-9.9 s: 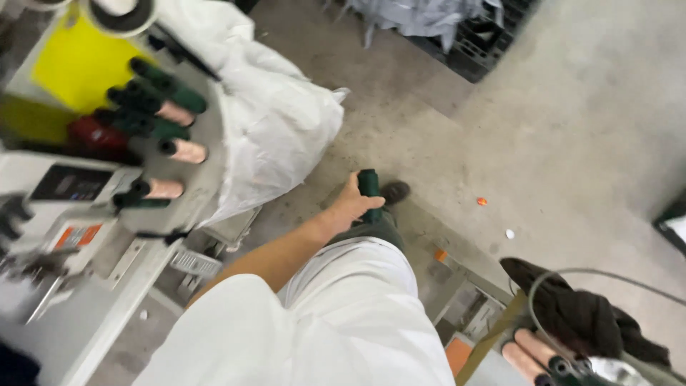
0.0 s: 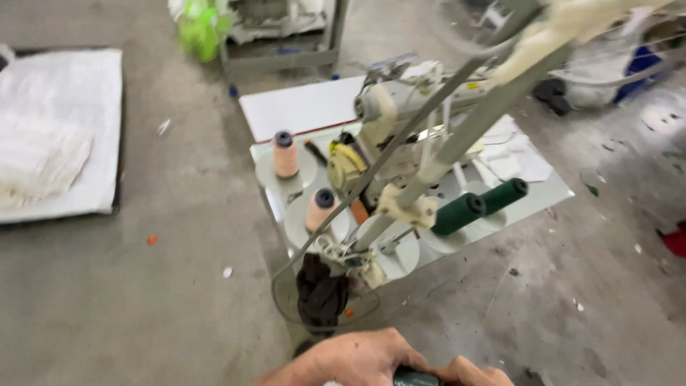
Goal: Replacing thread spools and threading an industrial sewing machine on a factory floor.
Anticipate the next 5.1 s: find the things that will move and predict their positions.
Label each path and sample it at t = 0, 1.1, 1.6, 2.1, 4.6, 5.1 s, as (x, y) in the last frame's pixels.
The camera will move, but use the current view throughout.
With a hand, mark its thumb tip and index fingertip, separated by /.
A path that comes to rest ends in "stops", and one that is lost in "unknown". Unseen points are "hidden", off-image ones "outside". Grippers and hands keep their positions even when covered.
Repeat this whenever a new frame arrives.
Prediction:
dark green thread spool: (415, 379) outside outside outside (443, 321) (447, 326)
dark thread snips: hidden hidden hidden hidden (527, 378) (518, 341)
left hand: outside outside outside outside (449, 300)/(458, 293) (445, 295)/(458, 284)
right hand: outside/(420, 381) outside outside (459, 357)/(446, 350) (527, 381)/(533, 378) (493, 345)/(485, 320)

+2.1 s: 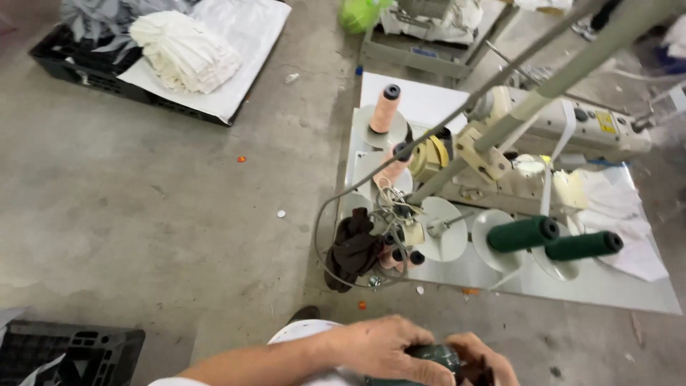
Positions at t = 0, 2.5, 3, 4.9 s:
dark green thread spool: (423, 365) (458, 305) (459, 312) (460, 290)
dark thread snips: hidden outside (526, 365) hidden
left hand: (446, 368)/(437, 372) (474, 287)/(485, 296) (473, 283)/(490, 288) (460, 312)/(461, 241)
right hand: (456, 356)/(445, 346) outside (498, 351)/(501, 329) (470, 373)/(464, 347)

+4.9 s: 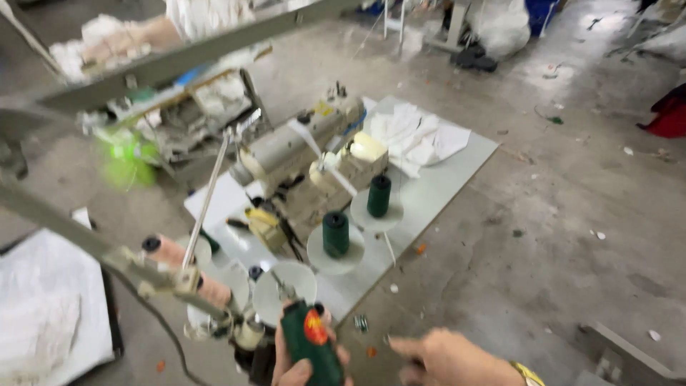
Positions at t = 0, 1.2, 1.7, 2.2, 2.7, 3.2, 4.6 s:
dark green thread spool: (312, 345) (333, 360) (331, 363) (314, 354) (324, 351) (331, 352) (275, 335)
dark thread snips: hidden (378, 345) (371, 352) (390, 343) (378, 354) (384, 339) outside
round red-orange sticker: (314, 327) (343, 345) (343, 345) hidden hidden hidden hidden
left hand: (319, 368)/(285, 306) (328, 369)/(336, 324) (330, 369)/(329, 330) (296, 352)/(328, 323) (317, 353)/(316, 330) (324, 363)/(317, 329) (305, 333)/(268, 314)
right hand: (406, 366)/(390, 349) (346, 353)/(345, 343) (349, 357)/(341, 342) (365, 348)/(360, 343) (351, 364)/(345, 349) (360, 346)/(352, 344) outside

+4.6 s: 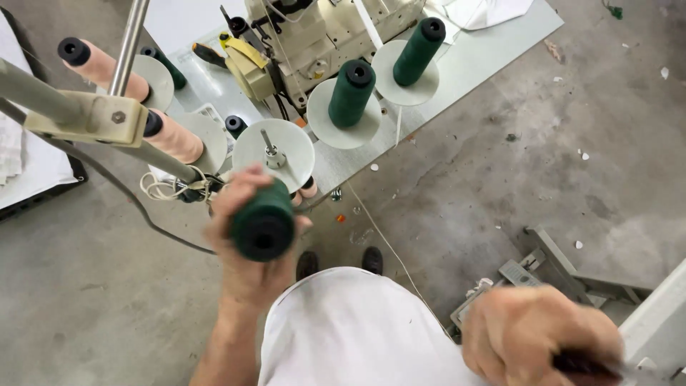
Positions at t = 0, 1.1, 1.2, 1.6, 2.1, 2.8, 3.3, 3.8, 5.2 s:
dark green thread spool: (263, 220) (273, 144) stops
dark thread snips: (584, 367) (545, 277) (567, 280) (510, 254) (520, 270) (451, 225) (505, 194) (431, 249) (492, 190)
strand of sewing thread: hidden hidden hidden hidden hidden hidden (415, 182) (389, 160) (394, 155)
left hand: (302, 222)/(256, 194) (339, 187)/(340, 172) (340, 207)/(349, 201) (360, 262)/(362, 272) (407, 215)/(409, 218) (410, 207)/(416, 212) (352, 194)/(385, 199) (354, 168)/(396, 153) (386, 147)/(386, 165)
right hand: (497, 337)/(527, 369) (488, 277)/(480, 282) (512, 280)/(497, 282) (465, 246)/(467, 257) (484, 260)/(481, 266) (423, 227)/(397, 210) (465, 158)/(454, 155) (408, 194)/(392, 187) (402, 186)/(415, 152)

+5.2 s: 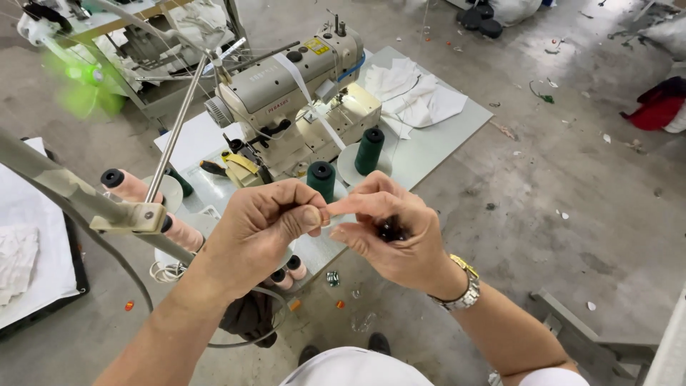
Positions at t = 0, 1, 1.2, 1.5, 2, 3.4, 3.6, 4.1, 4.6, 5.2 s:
dark thread snips: (391, 228) (527, 241) (563, 244) (378, 200) (423, 205) (435, 205) (436, 208) (435, 209) (442, 214) (343, 220)
strand of sewing thread: (327, 214) (331, 208) (339, 218) (328, 216) (343, 207) hidden hidden hidden hidden (319, 209)
left hand: (321, 210)/(326, 223) (320, 199)/(324, 203) (305, 197)/(330, 211) (286, 199)/(324, 208) (303, 196)/(309, 175) unknown
right hand: (335, 234)/(336, 209) outside/(641, 375) (503, 254)/(479, 223) (338, 223)/(322, 221) (388, 216)/(378, 238) (392, 226)/(388, 227) (393, 234)/(390, 232) (392, 235)/(391, 238) (399, 236)/(397, 237) (345, 234)/(327, 220)

